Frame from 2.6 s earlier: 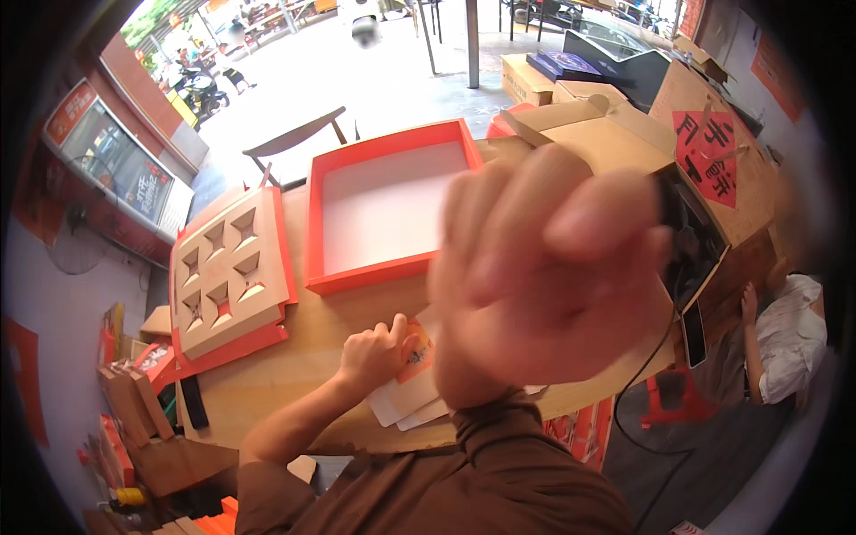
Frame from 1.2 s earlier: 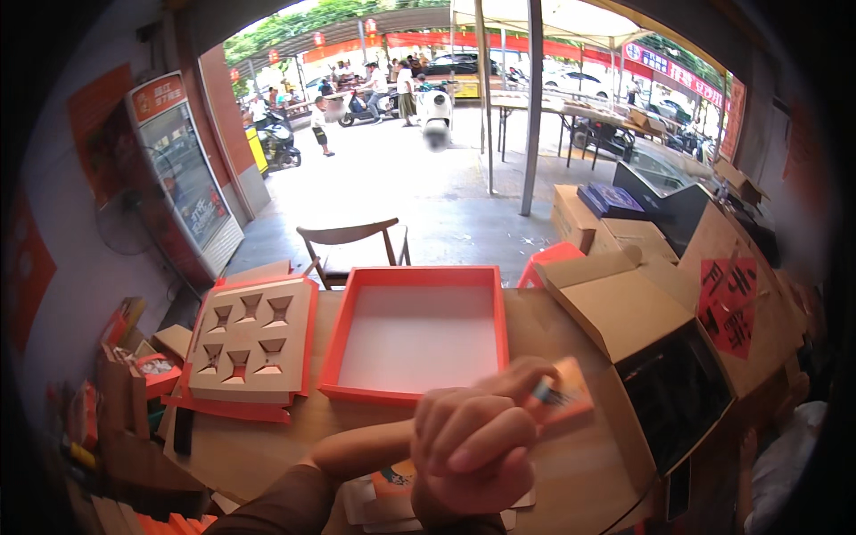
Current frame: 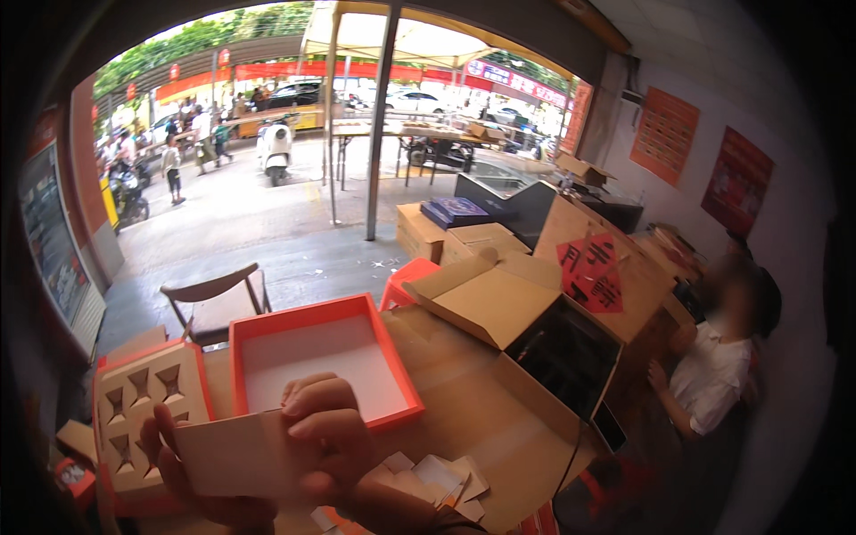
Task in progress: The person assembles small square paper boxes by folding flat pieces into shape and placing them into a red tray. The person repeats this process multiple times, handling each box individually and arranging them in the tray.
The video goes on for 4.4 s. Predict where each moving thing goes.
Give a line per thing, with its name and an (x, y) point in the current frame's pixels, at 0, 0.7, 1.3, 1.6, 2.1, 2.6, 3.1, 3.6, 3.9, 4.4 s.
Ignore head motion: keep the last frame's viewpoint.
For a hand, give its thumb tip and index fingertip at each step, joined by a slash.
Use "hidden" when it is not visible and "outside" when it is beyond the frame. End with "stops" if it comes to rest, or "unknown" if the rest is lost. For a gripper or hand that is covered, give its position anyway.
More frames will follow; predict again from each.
small orange printed folding paper box: (234, 455) (212, 438) (207, 451) (208, 455) (193, 448) (202, 457) (220, 451) (227, 453) stops
left hand: (238, 494)/(159, 436) (191, 449)/(156, 400) (196, 423)/(161, 401) (193, 417)/(161, 408) (159, 465)/(155, 454) (170, 479)/(162, 468) (180, 487)/(174, 463) (191, 503)/(180, 449) (198, 499)/(186, 430) (192, 495)/(179, 424)
right hand: (306, 496)/(295, 421) (243, 469)/(259, 388) (237, 495)/(246, 413) (229, 496)/(236, 414) (235, 492)/(243, 429) (240, 493)/(240, 436) (240, 487)/(270, 433) (237, 475)/(276, 419) (242, 460)/(278, 411) (239, 456)/(271, 394)

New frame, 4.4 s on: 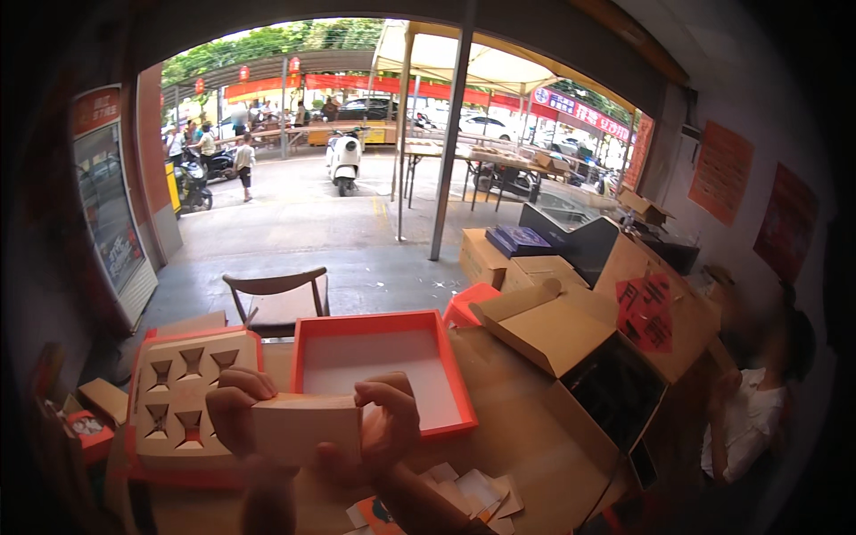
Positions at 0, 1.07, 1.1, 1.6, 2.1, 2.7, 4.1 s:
small orange printed folding paper box: (306, 429) (276, 404) (265, 401) (284, 385) (360, 371) (353, 385) (344, 381)
left hand: (257, 467)/(254, 400) (208, 428)/(230, 375) (204, 424)/(226, 374) (221, 420)/(240, 365) (311, 401)/(290, 348) (320, 426)/(304, 355) (296, 370)/(278, 360)
right hand: (319, 437)/(363, 385) (295, 439)/(336, 379) (299, 437)/(336, 378) (291, 406)/(345, 385) (409, 352)/(418, 343) (380, 365)/(398, 338) (350, 390)/(371, 338)

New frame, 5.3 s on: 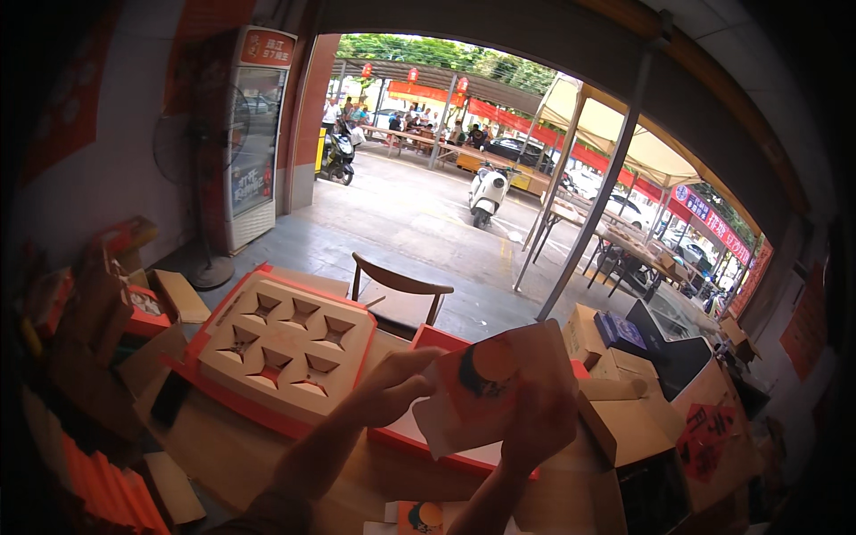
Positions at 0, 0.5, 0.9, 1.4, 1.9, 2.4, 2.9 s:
small orange printed folding paper box: (487, 384) (464, 375) (470, 377) (387, 427) (396, 521) (418, 526) (489, 534)
left hand: (443, 387)/(455, 361) (446, 361)/(427, 363) (458, 371)/(438, 360) (413, 431)/(410, 446) (406, 514)/(403, 493) (430, 521)/(423, 496) outside/(460, 534)
right hand: (528, 386)/(542, 380) (511, 385)/(527, 360) (502, 394)/(506, 378) (605, 425)/(567, 405) (593, 440)/(553, 446) (600, 466)/(574, 482) (483, 463)/(466, 465)

